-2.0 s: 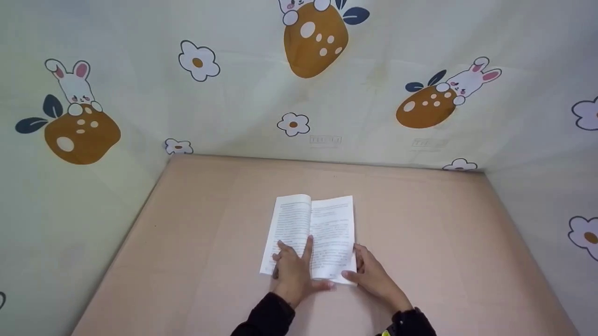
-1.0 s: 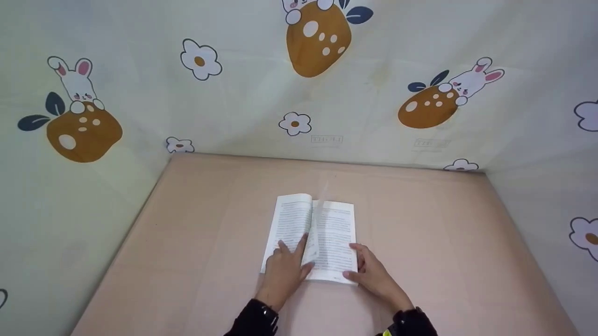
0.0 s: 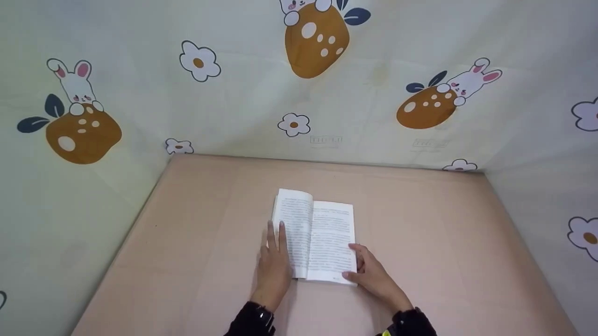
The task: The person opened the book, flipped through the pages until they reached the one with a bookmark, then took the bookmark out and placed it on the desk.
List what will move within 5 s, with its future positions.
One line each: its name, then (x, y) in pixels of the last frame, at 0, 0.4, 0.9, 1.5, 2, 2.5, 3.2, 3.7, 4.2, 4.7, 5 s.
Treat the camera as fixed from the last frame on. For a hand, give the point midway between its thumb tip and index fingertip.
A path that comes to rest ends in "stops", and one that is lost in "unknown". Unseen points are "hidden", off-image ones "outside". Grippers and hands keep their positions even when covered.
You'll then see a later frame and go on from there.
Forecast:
left hand: (277, 246) (288, 251) (295, 249) (308, 258) (315, 255) (315, 255) (316, 256) (319, 262) (314, 263) (311, 258) (305, 252)

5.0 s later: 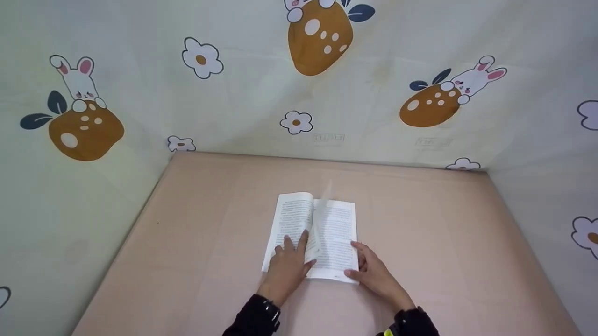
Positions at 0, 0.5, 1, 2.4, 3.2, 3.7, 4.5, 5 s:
left hand: (307, 249) (293, 255) (286, 248) (305, 255) (317, 252) (315, 251) (319, 255) (318, 263)

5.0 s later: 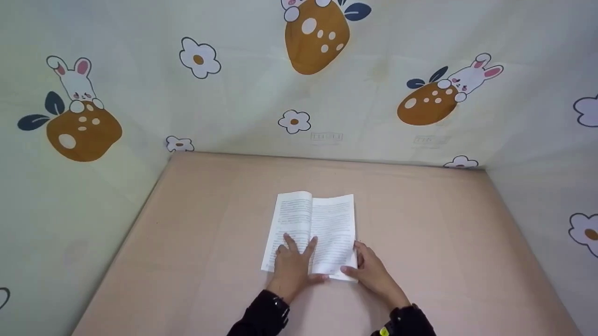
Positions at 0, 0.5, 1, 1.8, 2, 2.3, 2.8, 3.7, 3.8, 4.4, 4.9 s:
left hand: (317, 261) (312, 255) (300, 249) (287, 254) (283, 248) (287, 247) (287, 251) (307, 254) stops

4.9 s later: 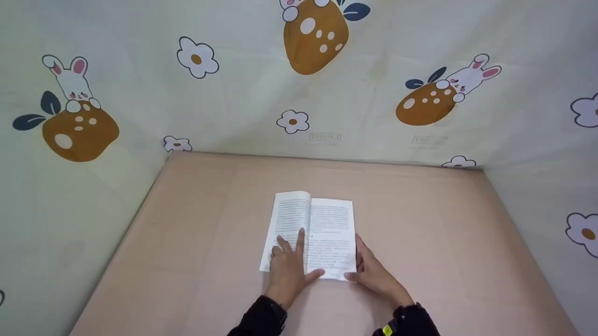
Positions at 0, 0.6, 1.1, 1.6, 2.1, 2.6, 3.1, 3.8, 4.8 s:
left hand: (309, 254) (310, 259) (308, 259) (306, 254) (299, 261) (289, 266) (280, 254) (283, 256) (305, 258)

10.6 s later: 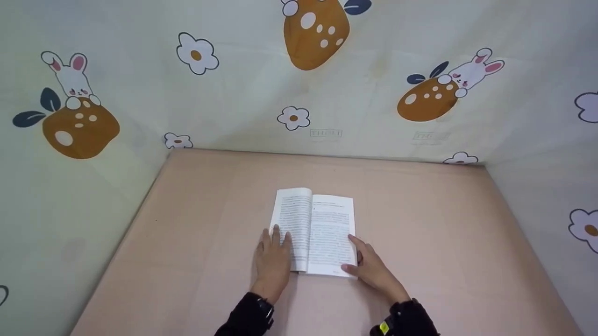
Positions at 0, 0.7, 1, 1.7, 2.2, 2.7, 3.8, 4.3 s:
left hand: (279, 248) (296, 250) (302, 250) (307, 250) (311, 249) (312, 255) (295, 247) (294, 253)

